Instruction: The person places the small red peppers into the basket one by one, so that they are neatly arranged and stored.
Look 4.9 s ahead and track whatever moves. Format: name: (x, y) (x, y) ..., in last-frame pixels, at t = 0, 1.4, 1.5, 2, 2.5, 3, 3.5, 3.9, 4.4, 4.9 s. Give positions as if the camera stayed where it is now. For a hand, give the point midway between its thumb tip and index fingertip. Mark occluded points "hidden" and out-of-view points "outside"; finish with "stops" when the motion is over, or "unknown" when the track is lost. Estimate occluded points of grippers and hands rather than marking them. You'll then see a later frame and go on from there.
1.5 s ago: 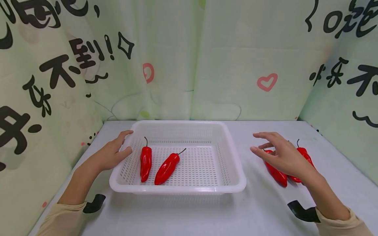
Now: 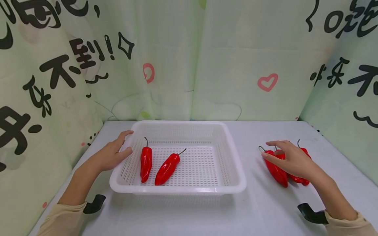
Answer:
small red pepper: (276, 170) (272, 168) (270, 168) (268, 169) (268, 165) (266, 159) (265, 156) (263, 153) (261, 149) (226, 164)
right hand: (268, 150) (267, 163) (267, 164) (267, 165) (266, 162) (264, 158) (264, 155) (262, 151) (261, 148) (260, 148)

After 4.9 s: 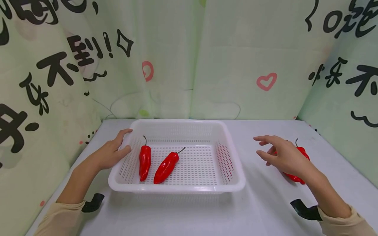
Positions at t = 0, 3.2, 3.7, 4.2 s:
small red pepper: (225, 163) hidden (240, 162) (247, 166)

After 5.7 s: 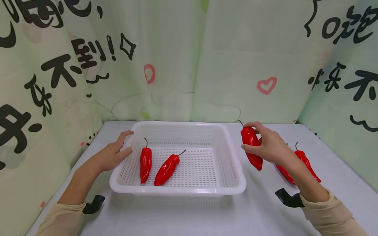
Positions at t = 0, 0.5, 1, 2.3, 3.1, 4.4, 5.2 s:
small red pepper: (252, 147) (248, 141) (241, 135) (212, 127) (196, 136) (187, 159) (176, 167)
right hand: (248, 138) (245, 131) (237, 125) (209, 117) (193, 128) (186, 150) (182, 152)

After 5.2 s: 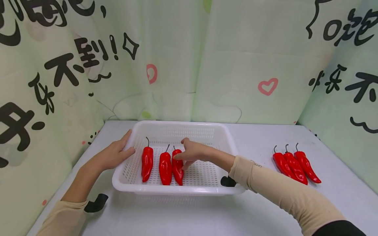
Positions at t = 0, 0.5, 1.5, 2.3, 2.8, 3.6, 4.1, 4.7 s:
right hand: (183, 152) (181, 153) (186, 128) (205, 123) (211, 127) (221, 136) (229, 138) (240, 137)

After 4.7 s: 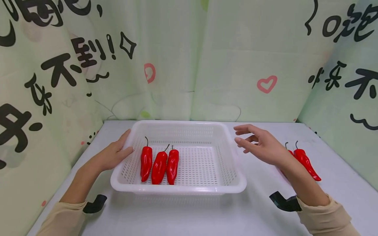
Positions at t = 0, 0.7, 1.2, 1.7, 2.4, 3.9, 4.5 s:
right hand: (239, 136) (247, 136) (253, 137) (257, 141) (266, 143) (283, 152) (282, 155)

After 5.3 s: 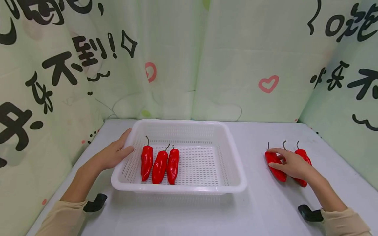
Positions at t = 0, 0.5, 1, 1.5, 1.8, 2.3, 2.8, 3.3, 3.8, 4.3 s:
small red pepper: (275, 166) (276, 164) (276, 159) (274, 155) (269, 154) (263, 152) (258, 153) (253, 154) (248, 153) (239, 150)
right hand: (273, 159) (273, 157) (274, 153) (271, 149) (267, 147) (260, 145) (254, 146) (250, 147) (244, 146) (236, 144)

